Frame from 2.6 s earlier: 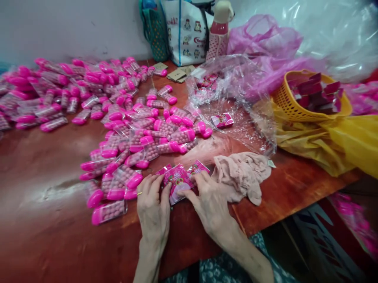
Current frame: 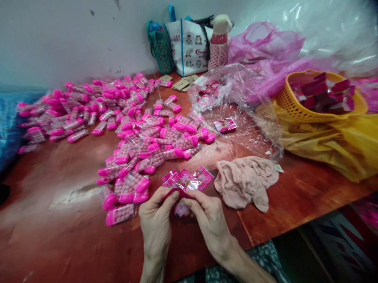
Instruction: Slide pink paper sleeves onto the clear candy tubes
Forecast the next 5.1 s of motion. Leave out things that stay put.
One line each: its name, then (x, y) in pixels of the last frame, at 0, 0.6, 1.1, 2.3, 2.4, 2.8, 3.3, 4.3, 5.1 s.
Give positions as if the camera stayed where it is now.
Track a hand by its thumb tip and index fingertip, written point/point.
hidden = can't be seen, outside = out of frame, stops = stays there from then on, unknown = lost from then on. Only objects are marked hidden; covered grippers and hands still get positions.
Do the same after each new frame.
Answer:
pink printed sleeve: (180, 197) (173, 193) (170, 198) (177, 193) (176, 193) (173, 193) (162, 199) (131, 207) (144, 203)
clear candy tube with pink cap: hidden hidden hidden hidden hidden hidden hidden (198, 203) (177, 209)
left hand: (179, 193)/(177, 193) (172, 193)/(169, 190) (162, 191)/(162, 193) (173, 196)/(168, 193) (173, 197)/(167, 194) (176, 201)/(171, 190) (160, 193)/(160, 192) (122, 197)/(120, 197) (133, 196)/(132, 195)
right hand: (185, 198)/(179, 196) (181, 196)/(183, 213) (177, 192)/(177, 202) (186, 192)/(179, 194) (185, 193)/(179, 194) (185, 195)/(179, 193) (176, 198)/(170, 202) (210, 204)/(199, 193) (177, 211)/(180, 192)

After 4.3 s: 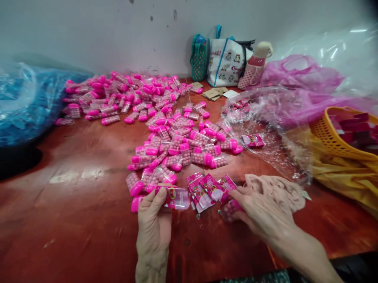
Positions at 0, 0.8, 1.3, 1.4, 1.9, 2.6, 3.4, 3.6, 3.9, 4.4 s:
pink printed sleeve: (173, 197) (181, 196) (187, 197) (188, 197) (190, 190) (199, 184) (203, 180) (202, 179) (200, 181) (199, 184)
clear candy tube with pink cap: (230, 209) (219, 209) (211, 213) (211, 215) (211, 209) (216, 204) (213, 199) (213, 199) (212, 198) (209, 197)
left hand: (166, 185)/(164, 185) (173, 186)/(169, 185) (186, 190)/(187, 186) (189, 190)/(189, 186) (194, 189)/(185, 178) (207, 194)/(207, 189) (204, 189)/(212, 193) (206, 190)/(211, 195) (208, 192)/(206, 196) (207, 191)/(203, 192)
right hand: (243, 212)/(232, 199) (222, 210)/(219, 193) (219, 217)/(213, 194) (216, 220)/(211, 194) (213, 214)/(210, 197) (218, 210)/(214, 195) (214, 201)/(212, 194) (216, 199)/(213, 192) (207, 203)/(206, 208) (205, 204)/(206, 195)

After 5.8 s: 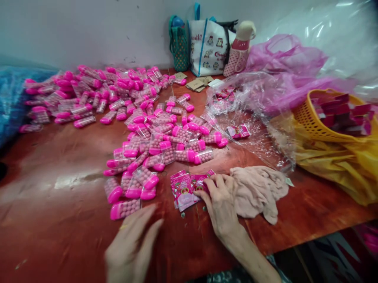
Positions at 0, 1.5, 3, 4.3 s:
pink printed sleeve: (200, 185) (186, 180) (176, 167) (185, 160)
clear candy tube with pink cap: (203, 157) (203, 157) (198, 181) (202, 180)
left hand: (159, 224)/(157, 209) (181, 179)/(181, 180) (171, 157)/(172, 162) (192, 163)/(197, 161)
right hand: (200, 188)/(203, 187) (192, 181)/(194, 199) (191, 176)/(193, 180) (195, 179)/(194, 178)

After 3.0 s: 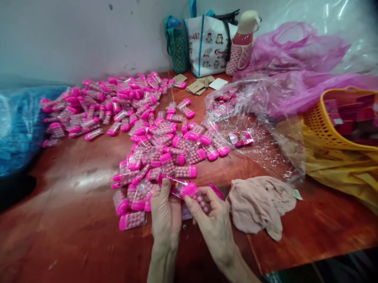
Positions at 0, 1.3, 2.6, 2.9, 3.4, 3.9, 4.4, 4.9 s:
pink printed sleeve: (174, 186) (183, 178) (187, 177) (188, 170) (187, 171) (187, 173) (183, 171) (201, 172)
clear candy tube with pink cap: (197, 198) (202, 197) (203, 195) (198, 190) (198, 189) (197, 191) (192, 189) (202, 190)
left hand: (168, 177)/(170, 181) (188, 185)/(195, 178) (197, 184)/(197, 181) (196, 181)/(199, 179) (190, 179)/(196, 178) (195, 181)/(202, 179) (193, 184)/(196, 180) (207, 188)/(206, 189)
right hand: (189, 196)/(191, 198) (193, 198)/(193, 196) (194, 201)/(192, 186) (198, 198)/(196, 191) (196, 194)/(193, 192) (195, 198)/(190, 192) (203, 186)/(204, 176) (207, 181)/(200, 180)

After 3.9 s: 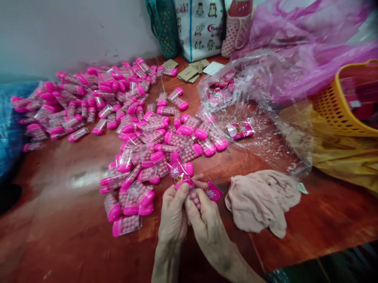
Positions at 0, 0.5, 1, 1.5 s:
pink printed sleeve: (180, 174) (175, 172) (196, 172) (200, 171)
clear candy tube with pink cap: (192, 193) (186, 191) (197, 192) (200, 197)
left hand: (189, 183)/(197, 180) (187, 186)/(190, 181) (203, 191)/(202, 191) (203, 190)/(203, 192)
right hand: (190, 202)/(185, 195) (198, 190)/(199, 177) (202, 182)/(195, 180) (210, 182)/(197, 186)

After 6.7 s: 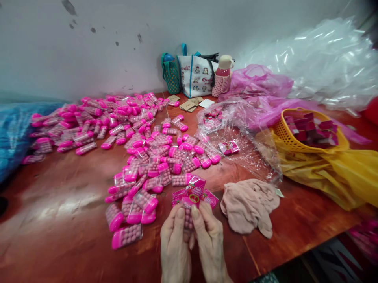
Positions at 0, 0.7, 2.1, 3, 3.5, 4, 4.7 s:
pink printed sleeve: (194, 191) (201, 195) (182, 194) (171, 206) hidden hidden hidden
clear candy tube with pink cap: (189, 214) (197, 215) (191, 205) (183, 214) hidden hidden hidden
pink printed sleeve: (209, 198) (209, 198) (209, 198) (209, 198) (209, 198) (201, 203) (206, 201)
left hand: (187, 208)/(188, 211) (203, 212)/(204, 209) (191, 198)/(197, 192) (175, 208)/(165, 193) unknown

